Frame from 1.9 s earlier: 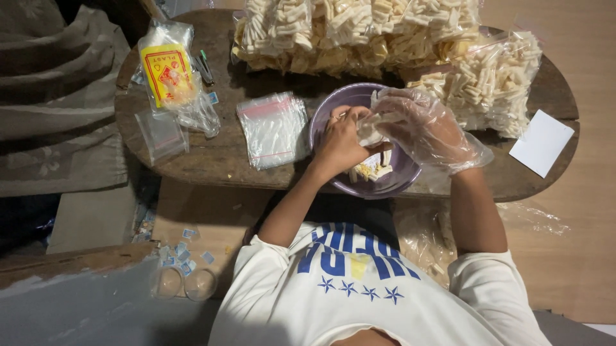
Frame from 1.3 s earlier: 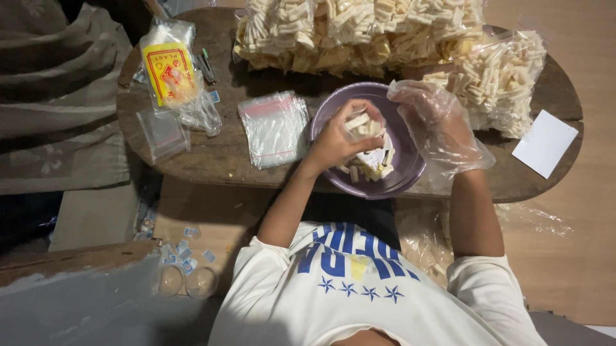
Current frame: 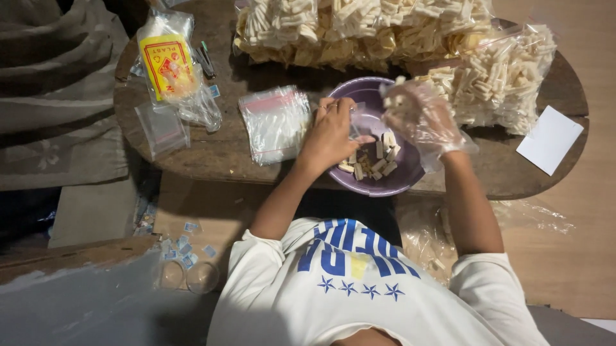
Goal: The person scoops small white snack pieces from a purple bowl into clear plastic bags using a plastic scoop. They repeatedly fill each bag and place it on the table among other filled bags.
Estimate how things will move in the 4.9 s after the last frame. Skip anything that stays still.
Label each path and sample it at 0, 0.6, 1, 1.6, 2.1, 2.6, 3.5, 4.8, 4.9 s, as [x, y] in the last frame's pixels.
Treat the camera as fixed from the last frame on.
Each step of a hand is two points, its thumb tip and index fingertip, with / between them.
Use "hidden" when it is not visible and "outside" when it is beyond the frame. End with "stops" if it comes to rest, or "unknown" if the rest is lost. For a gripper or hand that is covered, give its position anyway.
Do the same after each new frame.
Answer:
small clear plastic snack bag: [354, 125] [377, 123] [382, 127] [342, 111] [317, 114] [346, 129] [388, 143] [319, 123] [330, 125]
left hand: [370, 146]/[353, 112] [393, 144]/[377, 110] [402, 146]/[381, 112] [375, 123]/[342, 92] [339, 126]/[312, 100] [353, 141]/[345, 113] [410, 170]/[398, 126] [349, 129]/[316, 101] [361, 133]/[329, 101]
right hand: [383, 124]/[386, 98] [398, 129]/[396, 105] [414, 124]/[405, 106] [382, 161]/[385, 141] [372, 147]/[367, 148] [367, 155]/[368, 152] [403, 142]/[409, 121] [360, 157]/[368, 162] [368, 168]/[367, 162]

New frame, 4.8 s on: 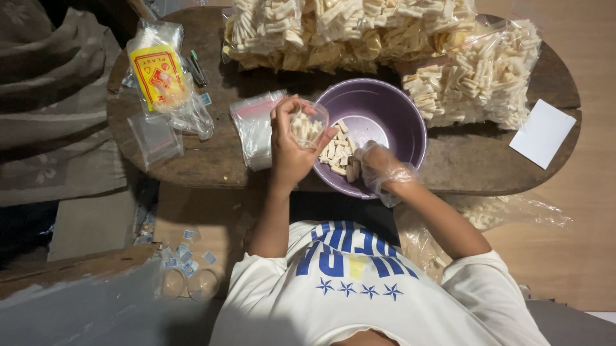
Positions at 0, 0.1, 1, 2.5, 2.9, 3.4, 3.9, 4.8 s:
small clear plastic snack bag: [307, 127] [317, 128] [374, 138] [338, 121] [337, 122] [346, 121] [349, 123] [368, 136]
left hand: [338, 131]/[303, 106] [349, 136]/[316, 105] [394, 152]/[374, 120] [366, 126]/[345, 101] [362, 124]/[341, 100] [371, 129]/[347, 105] [371, 129]/[348, 104] [381, 152]/[364, 118]
right hand: [354, 158]/[363, 163] [363, 169]/[361, 163] [431, 108]/[421, 102] [378, 167]/[381, 147] [359, 164]/[364, 164] [368, 165]/[366, 156] [350, 172]/[358, 167] [377, 134]/[376, 119]

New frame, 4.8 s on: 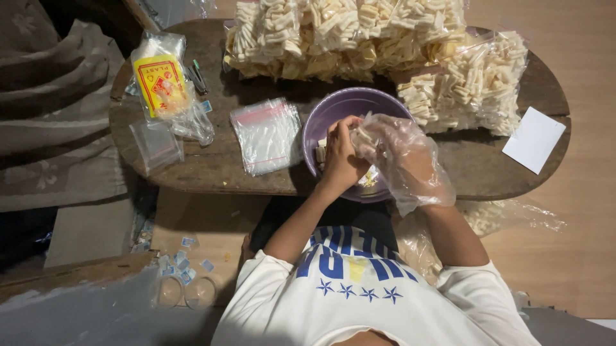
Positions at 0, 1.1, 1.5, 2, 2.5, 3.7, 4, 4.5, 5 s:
small clear plastic snack bag: [364, 141] [363, 145] [365, 145] [362, 151] [360, 155] [356, 159] [358, 162] [360, 157] [360, 157]
left hand: [376, 157]/[360, 124] [383, 170]/[376, 131] [378, 168]/[375, 134] [379, 168]/[378, 138] [374, 168]/[376, 143] [376, 170]/[377, 146] [374, 172]/[377, 152] [367, 156]/[370, 146] [365, 145]/[364, 141]
right hand: [372, 139]/[371, 124] [377, 149]/[379, 136] [384, 142]/[383, 140] [376, 144]/[380, 140] [371, 144]/[374, 139] [365, 146]/[370, 134] [360, 145]/[365, 131] [383, 146]/[388, 129] [376, 146]/[382, 131]

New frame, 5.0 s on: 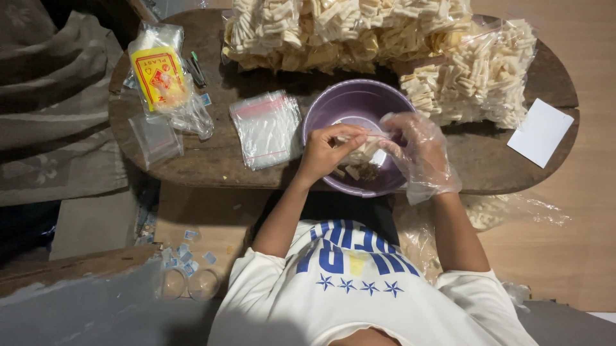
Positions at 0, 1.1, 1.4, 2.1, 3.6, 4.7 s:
small clear plastic snack bag: [360, 153] [359, 159] [358, 162] [355, 162] [358, 158] [370, 161]
left hand: [366, 140]/[365, 136] [353, 145]/[354, 144] [352, 147]/[352, 144] [346, 149]/[347, 147] [346, 131]/[336, 136] [366, 150]/[366, 146]
right hand: [377, 142]/[383, 127] [374, 144]/[374, 142] [373, 145]/[372, 144] [365, 147]/[364, 145] [390, 138]/[389, 137] [387, 146]/[385, 144]

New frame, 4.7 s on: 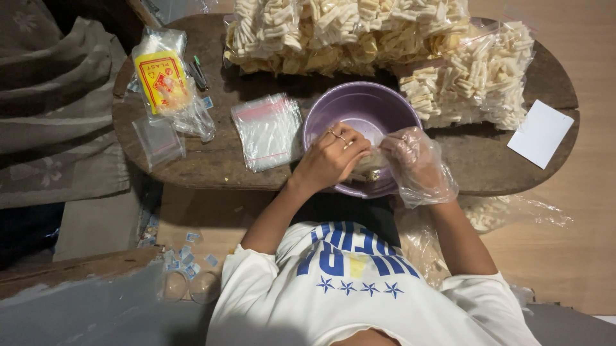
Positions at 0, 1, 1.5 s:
small clear plastic snack bag: [370, 161] [352, 162] [301, 124]
left hand: [365, 150]/[365, 146] [347, 152]/[327, 152] [310, 145]/[277, 124]
right hand: [387, 147]/[384, 144] [372, 144]/[378, 145] [376, 134]/[369, 134]

